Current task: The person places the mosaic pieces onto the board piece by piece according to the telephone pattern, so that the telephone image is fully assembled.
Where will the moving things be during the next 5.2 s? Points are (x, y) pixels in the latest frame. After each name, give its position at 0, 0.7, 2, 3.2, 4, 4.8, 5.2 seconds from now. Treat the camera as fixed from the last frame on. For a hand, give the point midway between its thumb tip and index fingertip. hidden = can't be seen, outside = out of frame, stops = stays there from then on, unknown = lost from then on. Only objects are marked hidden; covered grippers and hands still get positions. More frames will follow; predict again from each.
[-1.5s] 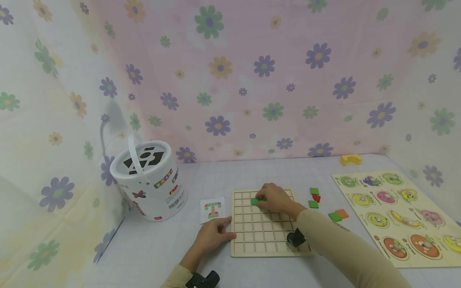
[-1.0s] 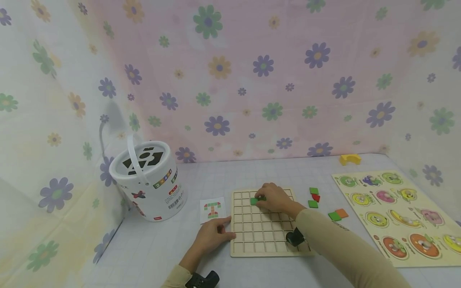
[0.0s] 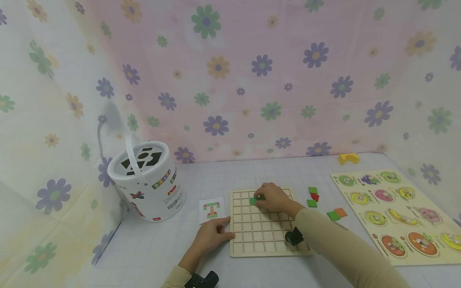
red quarter-circle tile: (315, 197) hidden (321, 197) (290, 191) (260, 196) (247, 201) (244, 201)
right hand: (259, 202) (303, 191) (325, 199) (295, 192) (264, 198) (251, 201) (249, 203)

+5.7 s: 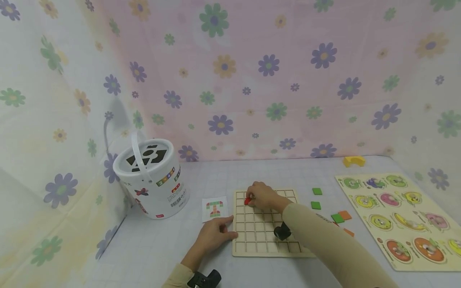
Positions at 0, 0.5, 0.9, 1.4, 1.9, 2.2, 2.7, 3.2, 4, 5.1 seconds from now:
green square tile: (316, 206) (316, 206) (316, 206) (316, 206) (316, 206) (316, 206) (316, 206) (316, 206) (316, 205) (276, 200)
right hand: (252, 203) (252, 204) (251, 204) (250, 206) (273, 192) (304, 190) (323, 197) (323, 207) (321, 209) (282, 202)

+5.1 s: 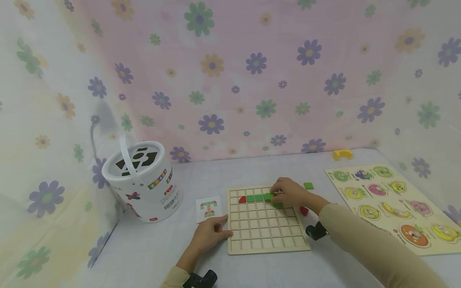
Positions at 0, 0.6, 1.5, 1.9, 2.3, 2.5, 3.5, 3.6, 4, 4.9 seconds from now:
green square tile: (269, 197) (248, 205) (243, 207) stops
right hand: (275, 199) (254, 206) (248, 208) (248, 209) (247, 209) (248, 208) (248, 208) (248, 209) (248, 209) (291, 197)

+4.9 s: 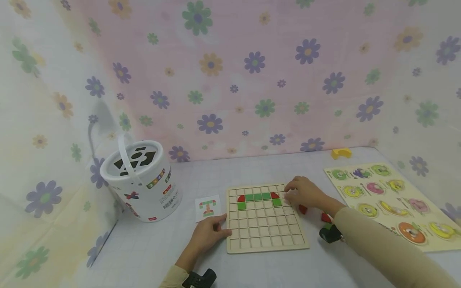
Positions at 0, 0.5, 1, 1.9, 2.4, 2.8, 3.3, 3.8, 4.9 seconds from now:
orange square tile: (334, 206) (334, 206) (335, 208) (323, 193) (292, 191) (268, 197) (260, 204) stops
right hand: (290, 196) (331, 201) (335, 212) (325, 196) (294, 193) (271, 199) (263, 205) stops

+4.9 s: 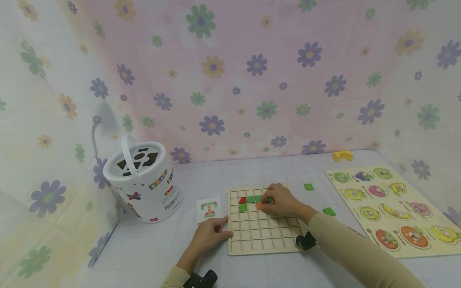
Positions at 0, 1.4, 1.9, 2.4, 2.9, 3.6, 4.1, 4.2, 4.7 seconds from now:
orange square tile: (339, 227) (339, 227) (339, 227) (338, 224) (324, 206) (321, 203) (322, 202) (322, 202) (301, 198)
orange square tile: (346, 240) (346, 240) (346, 240) (343, 235) (326, 214) (321, 212) stops
green square tile: (329, 212) (329, 212) (329, 212) (329, 212) (318, 198) (316, 195) stops
right hand: (266, 208) (324, 205) (339, 227) (341, 227) (328, 209) (326, 205) (328, 206) (328, 205) (306, 202)

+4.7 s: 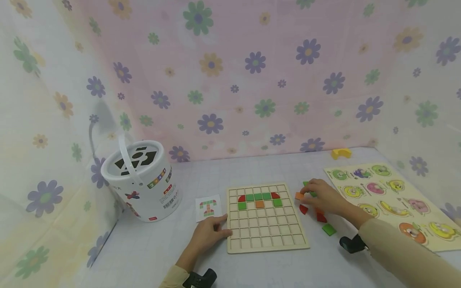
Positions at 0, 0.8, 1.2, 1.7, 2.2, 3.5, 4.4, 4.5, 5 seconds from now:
orange square tile: (300, 196) (265, 207) (261, 212) stops
right hand: (305, 200) (270, 210) (266, 214) (266, 214) (266, 214) (320, 208) (326, 212) stops

